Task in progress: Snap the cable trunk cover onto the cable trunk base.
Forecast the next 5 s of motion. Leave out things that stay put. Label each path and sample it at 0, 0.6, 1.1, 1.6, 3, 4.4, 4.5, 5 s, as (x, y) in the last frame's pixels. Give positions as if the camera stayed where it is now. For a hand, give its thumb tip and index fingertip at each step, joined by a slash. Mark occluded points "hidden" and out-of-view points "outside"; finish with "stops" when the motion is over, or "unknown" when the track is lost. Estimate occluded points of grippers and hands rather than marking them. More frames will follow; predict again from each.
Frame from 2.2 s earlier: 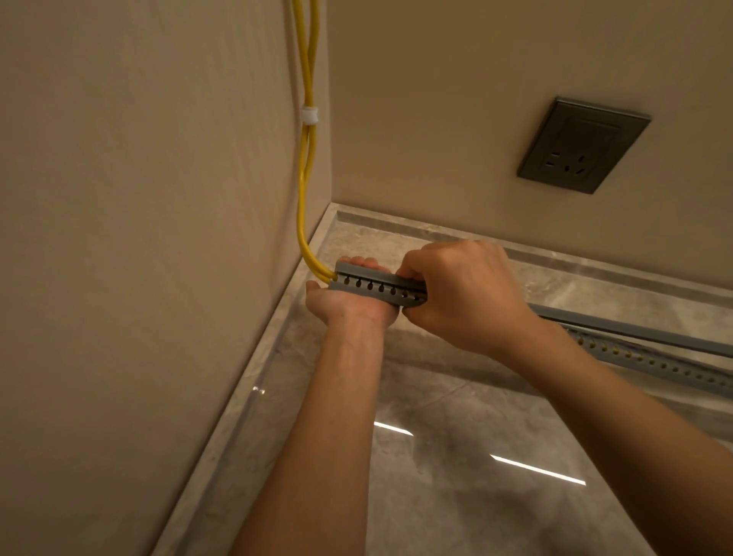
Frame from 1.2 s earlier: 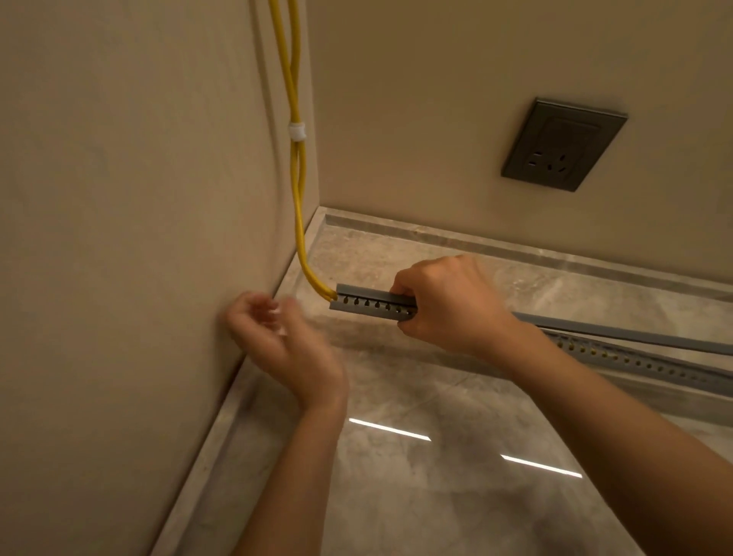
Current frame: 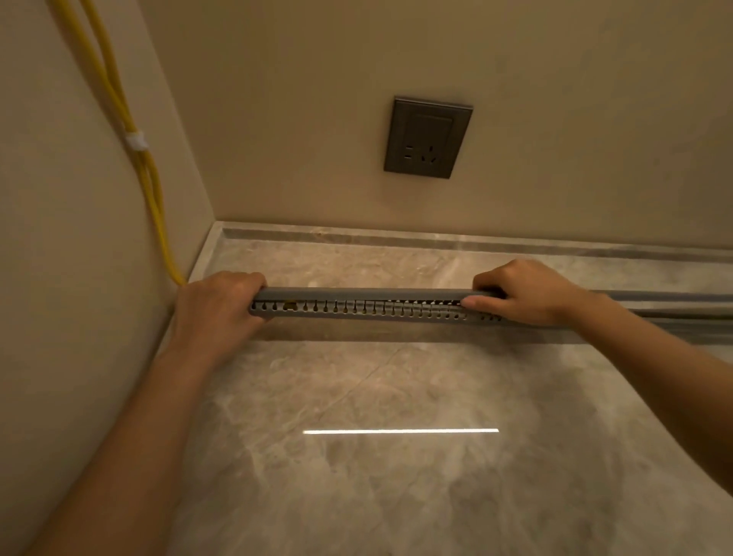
gray cable trunk cover: (447, 293) (455, 288) (444, 305) (446, 312) (436, 301) (433, 306) (432, 305) (437, 299)
gray slotted cable trunk base: (447, 313) (454, 313) (444, 322) (446, 327) (438, 318) (435, 322) (434, 322) (444, 316)
left hand: (269, 302)/(259, 301) (260, 310)/(256, 308) (253, 306)/(254, 309) (280, 327)/(267, 316) (195, 302)/(216, 270) (208, 293)/(215, 285) (207, 290)/(215, 282) (251, 304)/(258, 276)
right hand: (465, 299)/(476, 300) (482, 289)/(486, 280) (480, 329)/(470, 289) (487, 330)/(474, 302) (291, 298)/(276, 282) (287, 299)/(283, 297) (288, 295)/(283, 293) (292, 289)/(290, 281)

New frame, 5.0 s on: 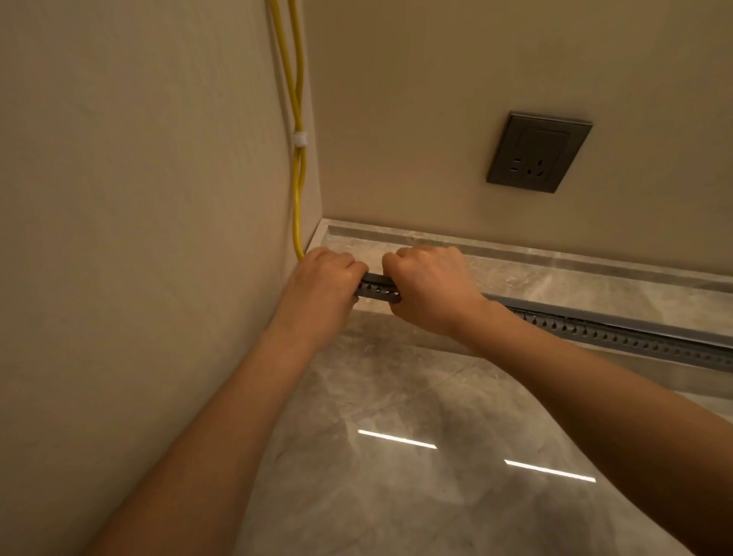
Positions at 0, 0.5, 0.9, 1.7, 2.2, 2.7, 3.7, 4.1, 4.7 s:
gray cable trunk cover: (538, 307) (541, 305) (539, 310) (612, 333) (606, 331) (598, 331) (624, 340) (482, 320) (579, 345)
gray slotted cable trunk base: (544, 324) (546, 326) (545, 328) (638, 357) (639, 356) (604, 351) (458, 327) (523, 343) (601, 366)
left hand: (358, 291)/(366, 267) (366, 290)/(365, 287) (377, 291)/(374, 279) (365, 299)/(368, 288) (423, 330)/(434, 299) (430, 323)/(437, 296) (415, 307)/(424, 300) (408, 307)/(421, 301) (458, 293)/(429, 316)
right hand: (395, 282)/(394, 275) (401, 289)/(398, 288) (403, 287)/(397, 283) (487, 320)/(473, 306) (475, 312)/(469, 300) (480, 326)/(488, 312) (466, 322)/(466, 312) (459, 292)/(473, 322) (469, 308)/(476, 317)

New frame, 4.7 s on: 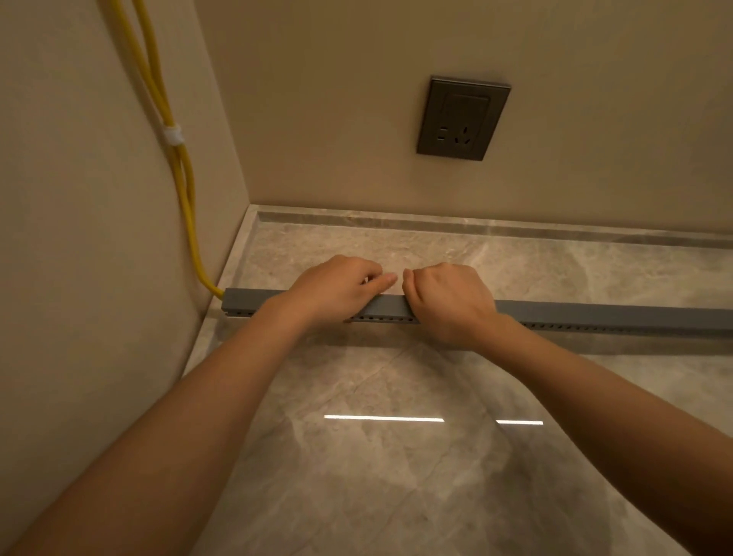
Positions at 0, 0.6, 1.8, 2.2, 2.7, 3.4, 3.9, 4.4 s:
gray cable trunk cover: (513, 310) (522, 317) (546, 318) (574, 323) (582, 322) (550, 316) (548, 315) (539, 303)
gray slotted cable trunk base: (533, 327) (553, 334) (392, 322) (477, 335) (478, 333) (388, 317) (385, 315) (553, 320)
left hand: (395, 271)/(369, 298) (394, 257)/(370, 296) (384, 319)/(380, 300) (383, 333)/(382, 295) (383, 334)/(381, 294) (384, 323)/(380, 291) (385, 322)/(378, 293) (387, 305)/(374, 280)
right hand: (409, 284)/(416, 293) (404, 275)/(421, 302) (401, 322)/(398, 301) (398, 325)/(395, 305) (396, 319)/(391, 304) (392, 321)/(389, 296) (394, 315)/(390, 297) (438, 311)/(422, 285)

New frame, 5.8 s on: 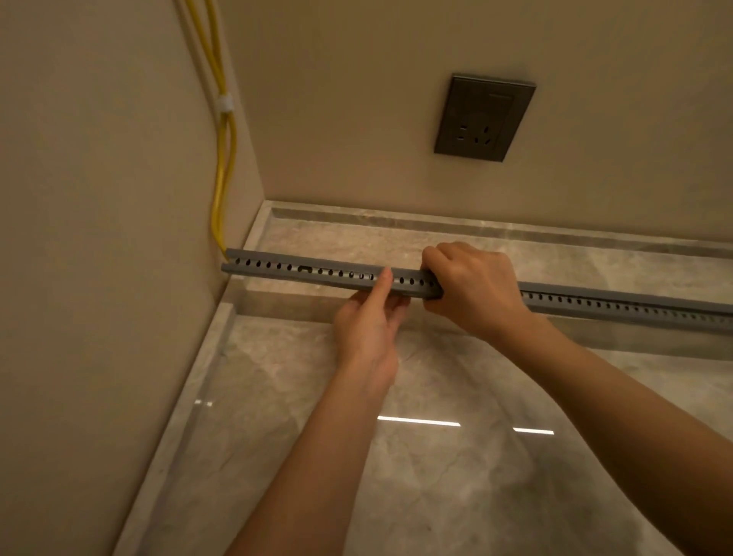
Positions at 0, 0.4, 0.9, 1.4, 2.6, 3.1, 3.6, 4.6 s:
gray cable trunk cover: (533, 288) (586, 299) (478, 299) (480, 299) (391, 303) (390, 310) (391, 307) (481, 305)
gray slotted cable trunk base: (536, 302) (441, 301) (479, 310) (481, 311) (448, 323) (445, 329) (445, 325) (486, 321)
left hand: (392, 273)/(394, 274) (390, 282)/(389, 277) (386, 291)/(384, 287) (391, 295)/(389, 290) (370, 277)/(379, 278) (373, 282)/(377, 285) (377, 278)/(370, 291) (375, 265)/(360, 285)
right hand: (428, 288)/(432, 270) (399, 290)/(418, 277) (396, 297)/(416, 291) (400, 299)/(414, 298) (374, 257)/(397, 293) (383, 270)/(395, 301) (385, 265)/(403, 289) (487, 276)/(510, 303)

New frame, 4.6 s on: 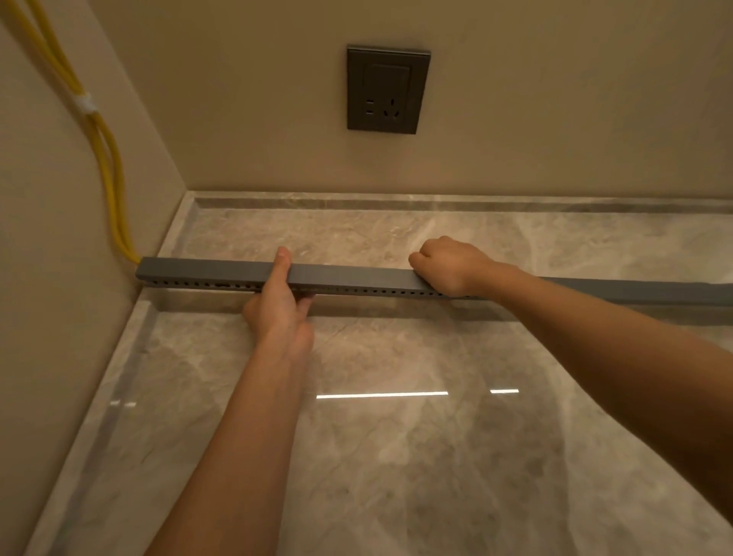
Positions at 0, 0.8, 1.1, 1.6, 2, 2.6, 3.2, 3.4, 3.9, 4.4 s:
gray cable trunk cover: (401, 279) (421, 290) (420, 274) (437, 265) (440, 266) (447, 264) (450, 271) (467, 272) (498, 272) (511, 273)
gray slotted cable trunk base: (407, 293) (430, 304) (420, 290) (437, 282) (439, 282) (447, 277) (454, 284) (466, 285) (497, 283) (510, 286)
left hand: (290, 248)/(278, 269) (411, 270)/(409, 284) (406, 260)/(397, 277) (406, 252)/(388, 266) (404, 250)/(391, 265) (431, 287)/(438, 245) (448, 282)/(434, 270) (443, 284)/(429, 272) (443, 284)/(428, 273) (471, 286)/(466, 273)
right hand: (410, 250)/(431, 274) (396, 255)/(431, 286) (429, 281)/(429, 270) (473, 275)/(465, 266) (481, 280)/(473, 272) (472, 271)/(453, 255) (476, 285)/(464, 272) (498, 286)/(488, 266) (550, 293)/(553, 270) (549, 295)/(552, 273)

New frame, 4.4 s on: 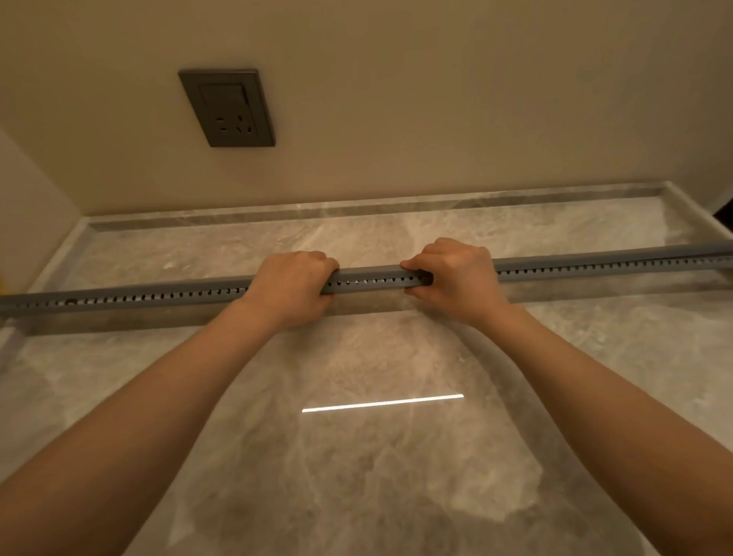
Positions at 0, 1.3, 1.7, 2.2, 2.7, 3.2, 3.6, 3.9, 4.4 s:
gray cable trunk cover: (372, 271) (383, 286) (382, 287) (389, 281) (411, 283) (416, 285) (388, 289) (421, 281) (501, 280)
gray slotted cable trunk base: (372, 283) (383, 301) (383, 303) (390, 296) (410, 297) (417, 299) (385, 304) (417, 294) (503, 293)
left hand: (333, 286)/(333, 274) (365, 318)/(353, 298) (366, 316)/(353, 299) (380, 294)/(365, 282) (388, 300)/(363, 291) (393, 305)/(369, 298) (479, 296)/(475, 275) (495, 289)/(491, 271) (482, 291)/(477, 271)
right hand: (411, 290)/(408, 267) (407, 293)/(411, 280) (407, 297)/(410, 284) (408, 291)/(404, 271) (508, 291)/(495, 268) (517, 295)/(498, 274) (508, 293)/(501, 277) (537, 288)/(530, 271) (545, 292)/(535, 270)

